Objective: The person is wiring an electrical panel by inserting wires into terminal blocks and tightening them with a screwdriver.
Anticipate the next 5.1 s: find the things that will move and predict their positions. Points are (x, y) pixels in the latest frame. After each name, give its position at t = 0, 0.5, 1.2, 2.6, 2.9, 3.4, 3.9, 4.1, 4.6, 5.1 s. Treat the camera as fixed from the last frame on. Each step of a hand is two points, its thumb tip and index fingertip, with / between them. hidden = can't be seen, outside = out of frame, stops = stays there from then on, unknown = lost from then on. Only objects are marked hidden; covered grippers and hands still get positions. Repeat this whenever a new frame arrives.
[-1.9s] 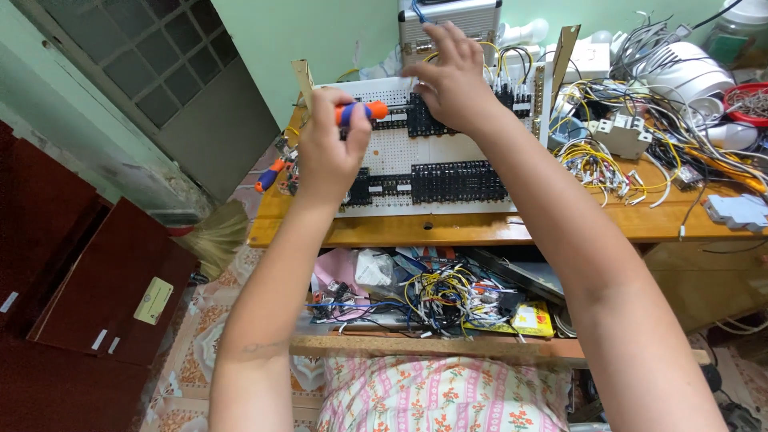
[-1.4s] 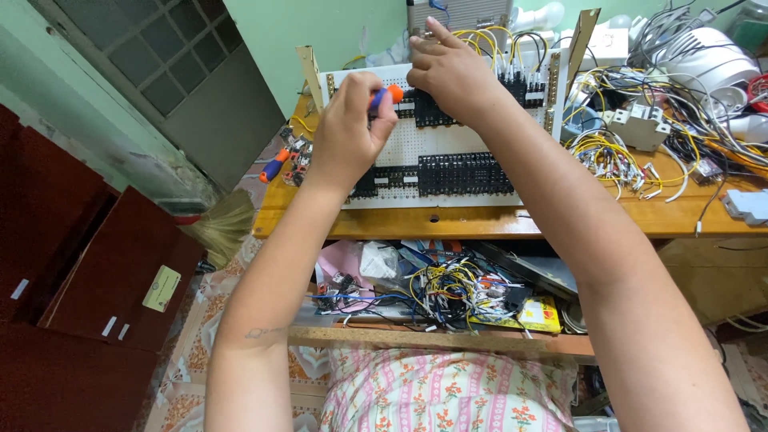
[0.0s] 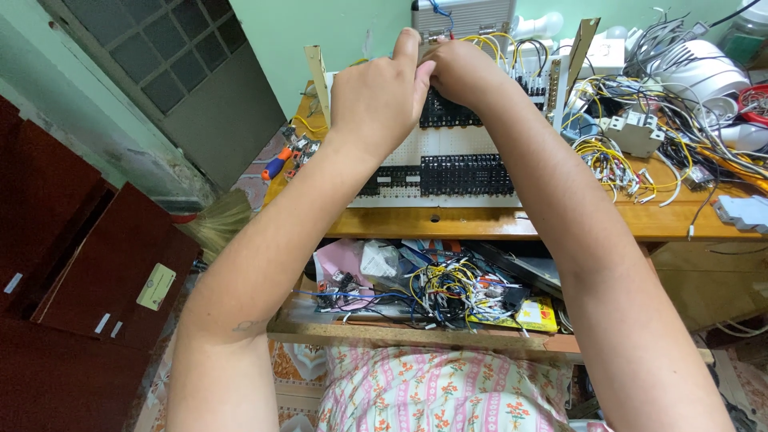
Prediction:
short black jumper wire: hidden hidden hidden hidden hidden (558, 9) (533, 11) (522, 11) (492, 13) (490, 15)
left hand: (429, 68)/(407, 41) (421, 72)/(415, 36) (422, 68)/(411, 65) (451, 69)/(435, 44) (455, 72)/(448, 23) (426, 60)/(408, 65) (422, 68)/(406, 71) (425, 69)/(413, 59) (428, 75)/(420, 33) (426, 82)/(427, 61)
right hand: (435, 72)/(433, 77) (433, 73)/(431, 83) (549, 14)/outside (429, 64)/(423, 59) (429, 65)/(423, 59) (556, 10)/(551, 6) (463, 37)/(457, 11) (422, 68)/(423, 63) (423, 77)/(432, 72) (436, 84)/(431, 85)

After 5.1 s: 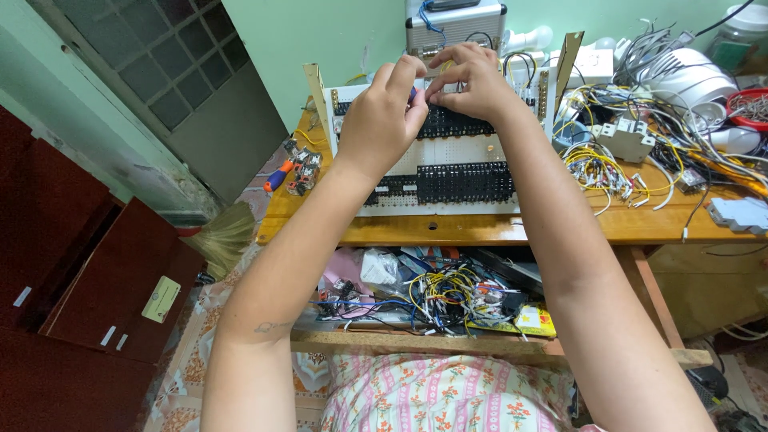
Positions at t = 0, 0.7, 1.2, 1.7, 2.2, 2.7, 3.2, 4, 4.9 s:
orange and blue screwdriver: (414, 95) (418, 101) (422, 102) (425, 103) (428, 104) hidden hidden hidden hidden
left hand: (420, 97)/(420, 78) (422, 102)/(424, 86) (430, 110)/(441, 91) (429, 111)/(429, 72) (423, 109)/(421, 90) (428, 118)/(432, 92) (429, 121)/(436, 96) (445, 99)/(426, 71) (445, 87)/(435, 68)
right hand: (430, 98)/(426, 99) (429, 97)/(427, 98) (438, 91)/(433, 98) (430, 98)/(432, 95) (432, 101)/(431, 99) (432, 99)/(434, 97) (433, 99)/(436, 95) (443, 87)/(430, 89) (443, 88)/(436, 78)

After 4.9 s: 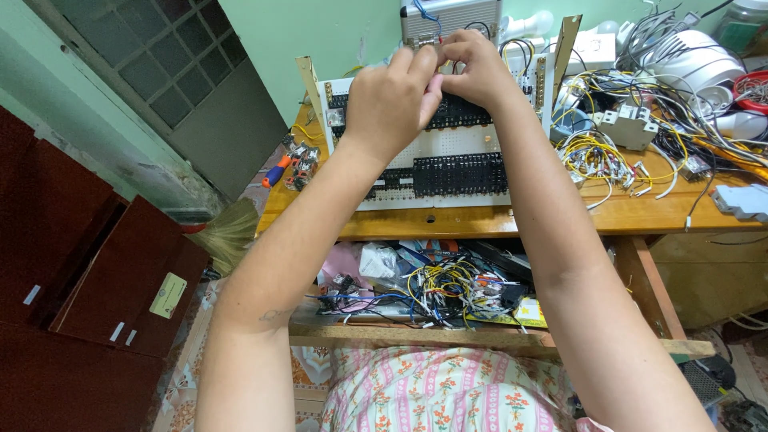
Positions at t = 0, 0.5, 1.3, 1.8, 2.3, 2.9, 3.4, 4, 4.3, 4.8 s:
short black jumper wire: (478, 23) (476, 23) (476, 23) (476, 21) (477, 21) hidden hidden (501, 24) stops
left hand: (439, 77)/(427, 58) (449, 72)/(440, 21) (443, 70)/(435, 50) (441, 78)/(435, 62) (446, 90)/(450, 74) (446, 93)/(449, 42) (444, 69)/(430, 56) (442, 69)/(431, 52) (452, 70)/(445, 36) (448, 65)/(435, 27)
right hand: (439, 78)/(432, 69) (435, 70)/(430, 72) (443, 81)/(432, 74) (440, 81)/(434, 75) (440, 78)/(433, 73) (444, 56)/(434, 54) (463, 63)/(450, 51) (447, 67)/(440, 68) (451, 65)/(446, 72) (443, 71)/(447, 80)

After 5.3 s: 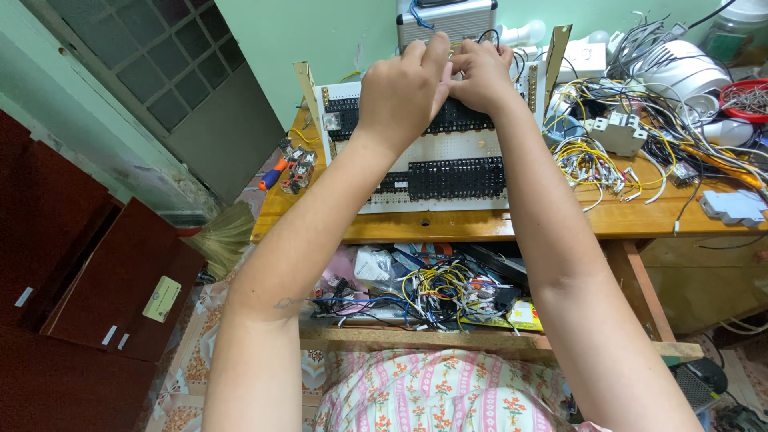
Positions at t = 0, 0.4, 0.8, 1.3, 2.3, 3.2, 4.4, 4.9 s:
short yellow jumper wire: (446, 53) (445, 52) (445, 53) (440, 54) (444, 52) (467, 25) (464, 33) (462, 33)
short black jumper wire: (490, 30) (490, 30) (489, 31) (489, 31) (489, 31) (504, 35) stops
left hand: (448, 70)/(437, 42) (444, 73)/(429, 58) (442, 75)/(428, 70) (452, 90)/(448, 67) (453, 87)/(439, 62) (446, 75)/(432, 58) (458, 68)/(439, 35) (461, 71)/(439, 38)
right hand: (444, 78)/(447, 87) (440, 77)/(441, 83) (440, 78)/(438, 80) (442, 80)/(446, 87) (441, 83)/(441, 83) (460, 43)/(460, 46) (461, 54)/(463, 57) (459, 55)/(462, 58)

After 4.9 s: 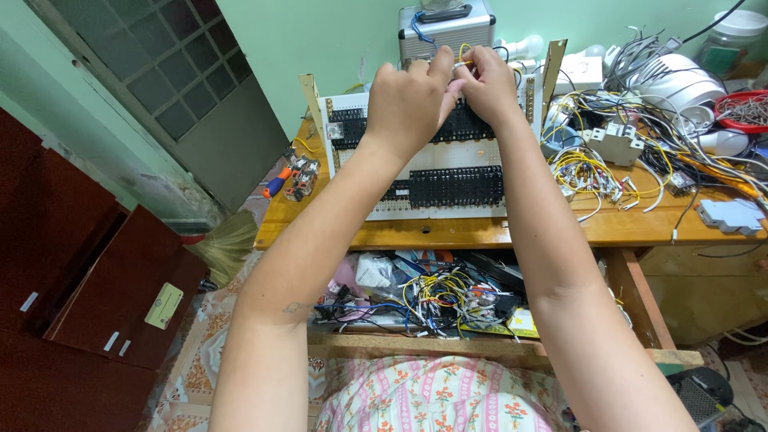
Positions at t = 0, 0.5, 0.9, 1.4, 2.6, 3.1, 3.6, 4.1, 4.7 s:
left hand: (464, 84)/(442, 52) (453, 81)/(435, 58) (453, 76)/(438, 57) (458, 80)/(449, 52) (462, 70)/(440, 41) (448, 77)/(438, 24) (461, 65)/(433, 54) (447, 75)/(428, 72) (457, 107)/(455, 75)

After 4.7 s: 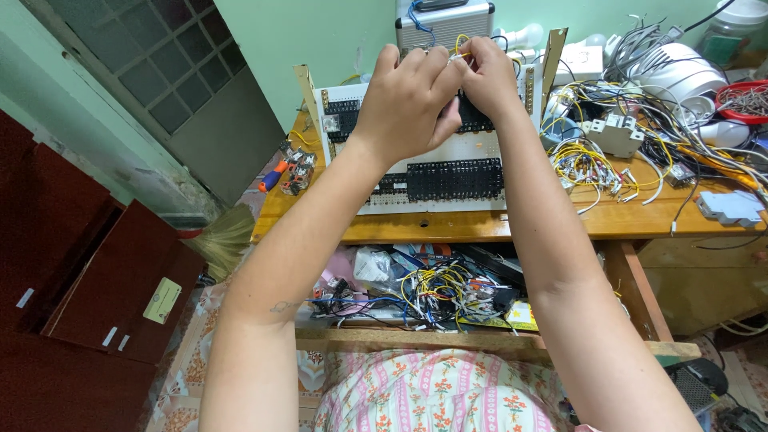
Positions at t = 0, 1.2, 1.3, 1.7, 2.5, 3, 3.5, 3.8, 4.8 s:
short yellow jumper wire: (461, 37) (453, 49) stops
left hand: (456, 99)/(454, 66) (453, 88)/(458, 59) (455, 91)/(456, 67) (450, 92)/(448, 72) (447, 90)/(445, 74) (448, 89)/(445, 66) (443, 88)/(437, 72) (443, 87)/(438, 72) (460, 84)/(466, 59)
right hand: (460, 62)/(462, 60) (454, 83)/(461, 81) (454, 85)/(462, 81) (456, 82)/(447, 74) (455, 82)/(447, 75) (454, 82)/(444, 73) (451, 82)/(446, 71) (450, 82)/(445, 71) (457, 70)/(468, 77)

